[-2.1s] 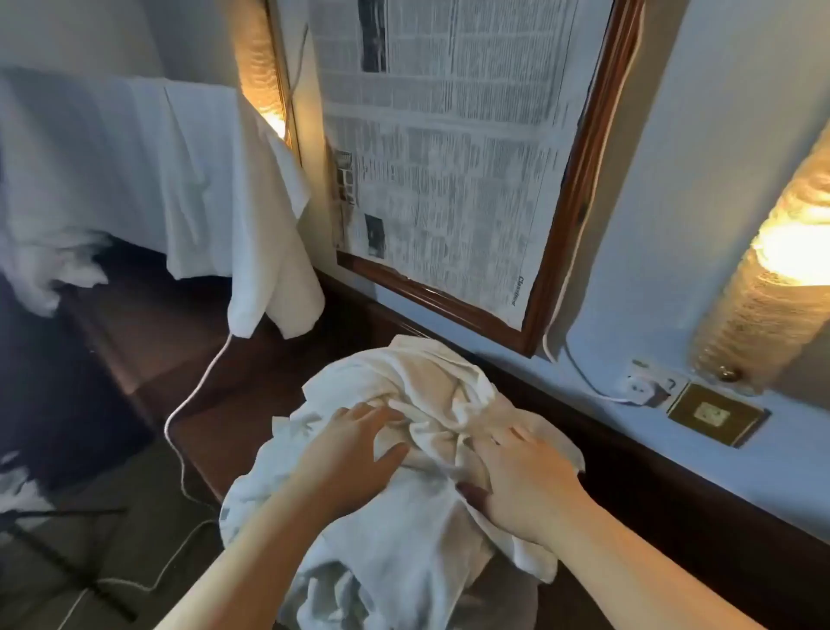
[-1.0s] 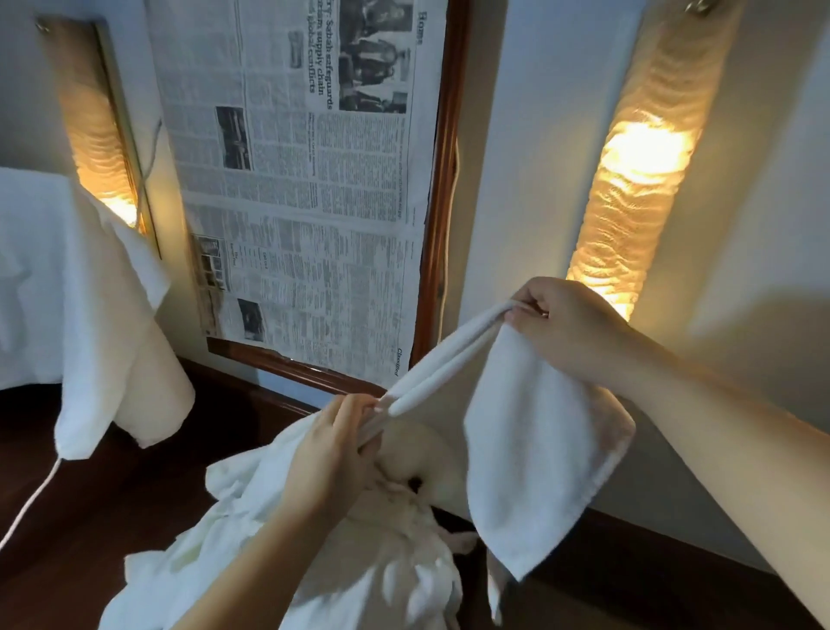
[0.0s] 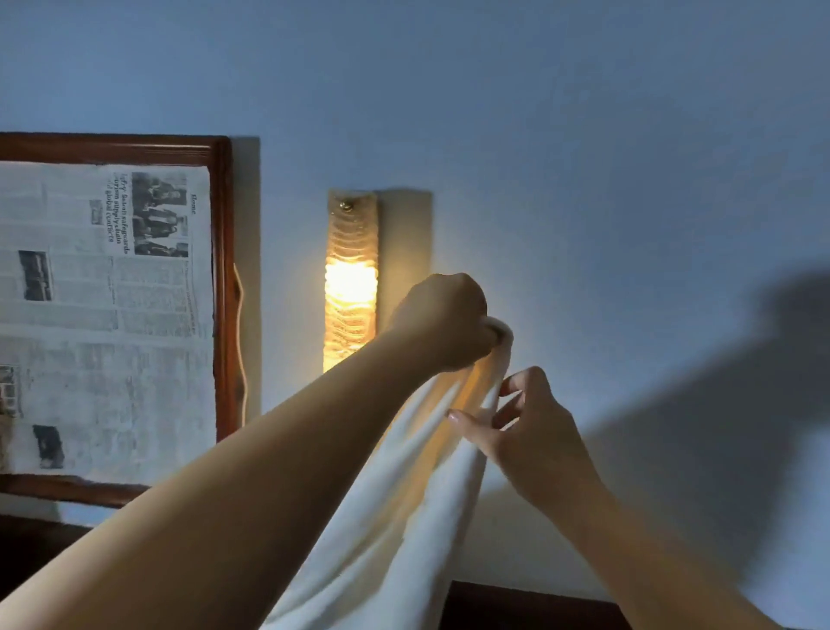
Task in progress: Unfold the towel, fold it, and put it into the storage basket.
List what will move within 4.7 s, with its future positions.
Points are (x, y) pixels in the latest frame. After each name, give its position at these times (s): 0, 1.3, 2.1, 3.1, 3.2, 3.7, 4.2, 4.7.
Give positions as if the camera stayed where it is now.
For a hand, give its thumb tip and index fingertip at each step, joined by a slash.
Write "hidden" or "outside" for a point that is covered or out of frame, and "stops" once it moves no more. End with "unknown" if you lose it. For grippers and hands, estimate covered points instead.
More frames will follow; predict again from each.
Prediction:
white towel: (402, 507) (624, 627) (703, 629) outside outside outside outside outside
left hand: (481, 328)/(467, 341) (693, 405)/(660, 426) (700, 405)/(669, 435) (613, 414)/(577, 425) (596, 417)/(560, 428) (593, 474)/(541, 483) (644, 519)/(592, 541) outside
right hand: (454, 413)/(497, 398) (662, 472)/(690, 450) (702, 472)/(712, 474) (780, 490)/(808, 505) (792, 505)/(827, 507) (824, 509)/outside outside outside

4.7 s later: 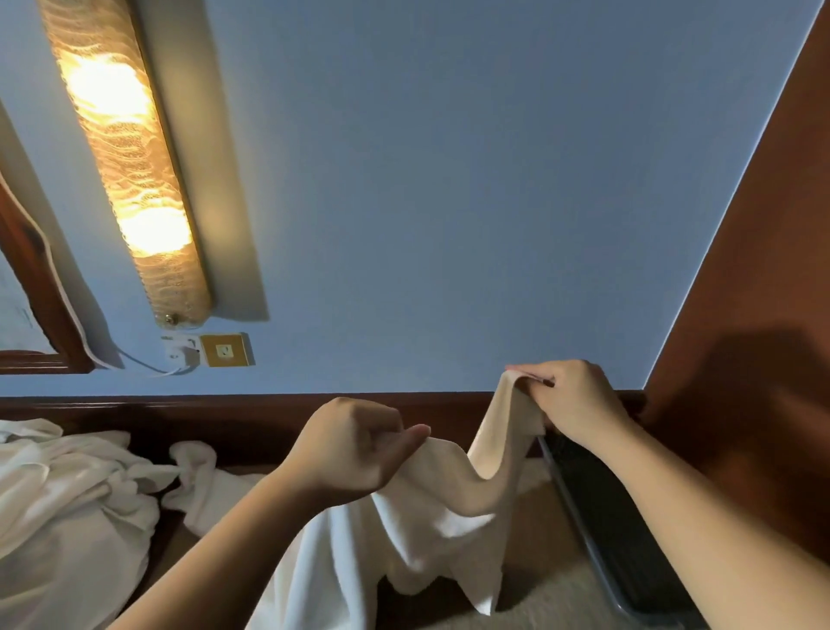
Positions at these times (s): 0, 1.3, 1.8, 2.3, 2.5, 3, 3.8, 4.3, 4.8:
white towel: (396, 533) (372, 525) (419, 511) (364, 541) (358, 532) (392, 502) (376, 506) (366, 504) (410, 495)
left hand: (422, 428)/(380, 453) (395, 382)/(367, 386) (331, 474)/(312, 485) (387, 385)/(387, 373) (393, 379)/(363, 363) (328, 442)/(315, 446) (361, 377)/(350, 366) (365, 388)/(329, 389) (267, 445)/(263, 434)
right hand: (519, 375)/(507, 370) (446, 373)/(455, 388) (556, 320)/(558, 332) (386, 447)/(402, 387) (402, 377)/(413, 388) (471, 329)/(477, 334) (378, 431)/(391, 379) (417, 365)/(424, 376) (501, 362)/(506, 370)

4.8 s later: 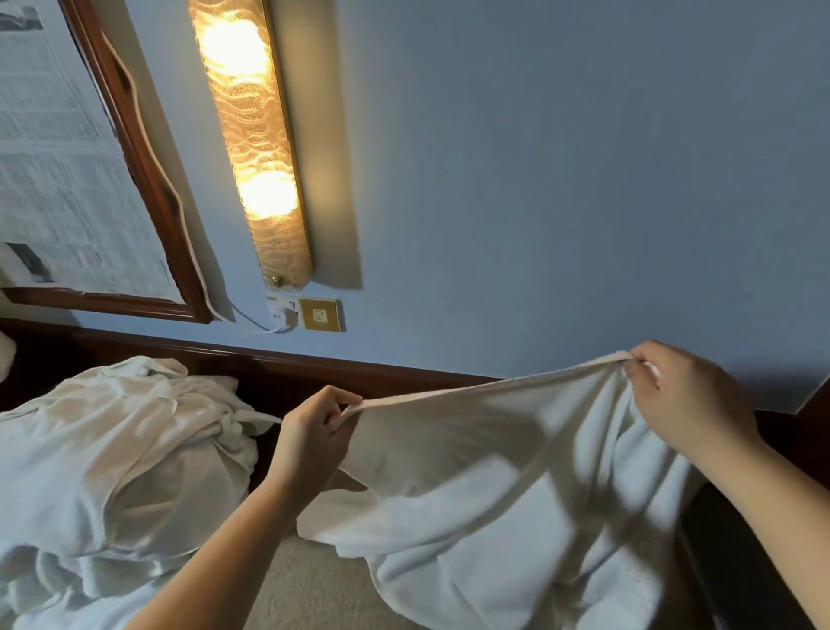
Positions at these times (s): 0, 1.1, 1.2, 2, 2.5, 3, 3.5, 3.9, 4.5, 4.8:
white towel: (506, 500) (480, 547) (481, 546) (497, 564) (495, 570) (454, 554) (449, 557) (449, 561) (554, 560) (578, 594)
left hand: (359, 418)/(356, 407) (376, 360)/(383, 359) (388, 355)/(390, 350) (495, 462)/(470, 424) (508, 491)/(510, 491) (525, 511)/(530, 493) (534, 525)/(539, 486) (510, 528)/(510, 494) (612, 457)/(596, 446) (647, 505)/(628, 503)
right hand: (631, 366)/(636, 376) (662, 434)/(639, 437) (664, 435)/(643, 433) (562, 500)/(569, 483) (535, 493)/(528, 500) (539, 492)/(527, 486) (520, 485)/(517, 493) (542, 484)/(529, 491) (646, 402)/(623, 393) (699, 463)/(666, 453)

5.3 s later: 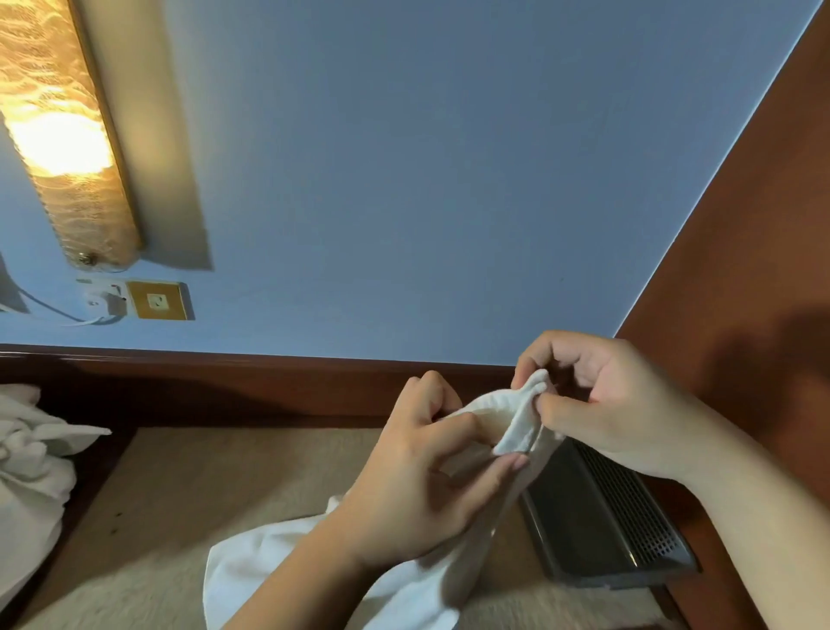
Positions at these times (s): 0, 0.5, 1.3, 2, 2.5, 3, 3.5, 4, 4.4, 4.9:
white towel: (421, 559) (422, 580) (408, 609) (422, 564) (501, 374) (468, 414) (430, 467) (423, 506) (433, 515) (449, 498)
left hand: (515, 453)/(491, 444) (476, 484)/(459, 483) (453, 486)/(434, 492) (468, 464)/(424, 500) (438, 333)/(424, 362) (303, 361)/(338, 356) (254, 360)/(278, 354) (229, 460)/(244, 443) (300, 464)/(286, 457) (351, 432)/(347, 403)
right hand: (538, 403)/(513, 387) (513, 460)/(491, 464) (462, 490)/(482, 512) (503, 386)/(512, 395) (579, 157)/(587, 174) (645, 208)/(620, 190) (601, 355)/(593, 357) (548, 427)/(533, 412) (577, 423)/(538, 410) (562, 394)/(548, 397)

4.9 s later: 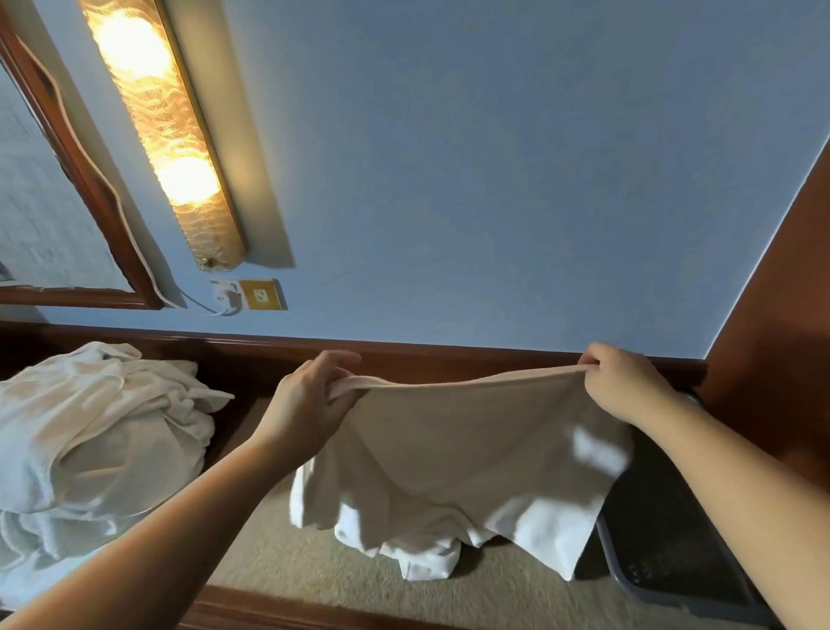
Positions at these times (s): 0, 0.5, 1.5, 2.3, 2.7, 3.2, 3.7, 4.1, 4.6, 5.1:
white towel: (454, 461) (452, 458) (433, 493) (384, 489) (305, 480) (112, 576) outside outside outside (345, 559)
left hand: (358, 388)/(355, 363) (357, 380)/(371, 369) (372, 442)/(375, 434) (242, 427)/(272, 412) (154, 341)/(181, 336) outside outside outside outside (245, 442)/(222, 440)
right hand: (600, 370)/(584, 373) (533, 349)/(522, 359) (431, 407)/(437, 421) (470, 466)/(489, 426) (439, 357)/(476, 347) (337, 287)/(437, 281) outside/(373, 563) outside outside (464, 476)/(503, 484)

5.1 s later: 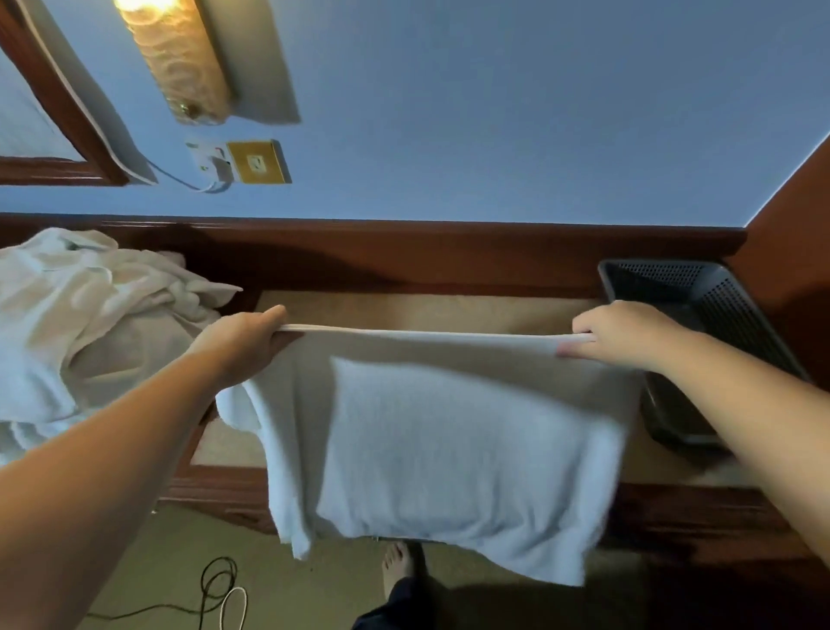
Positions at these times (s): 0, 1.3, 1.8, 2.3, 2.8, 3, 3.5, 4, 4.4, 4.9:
white towel: (434, 435) (427, 386) (428, 384) (433, 390) (437, 384) (425, 387) (405, 387) (396, 381) (383, 380) (388, 376)
left hand: (293, 332)/(266, 331) (324, 294)/(317, 296) (335, 289)/(316, 285) (332, 363)/(300, 351) (294, 363)/(284, 392) (301, 345)/(296, 370) (300, 289)/(292, 292) (290, 344)/(286, 349) (275, 380)/(273, 386) (282, 351)/(282, 353)
right hand: (553, 350)/(594, 354) (529, 297)/(542, 298) (531, 291)/(554, 291) (551, 294)/(554, 293) (413, 357)/(409, 342) (370, 377)/(370, 351) (365, 387)/(367, 357) (371, 386)/(370, 354) (244, 442)/(262, 446) (237, 475)/(244, 465)

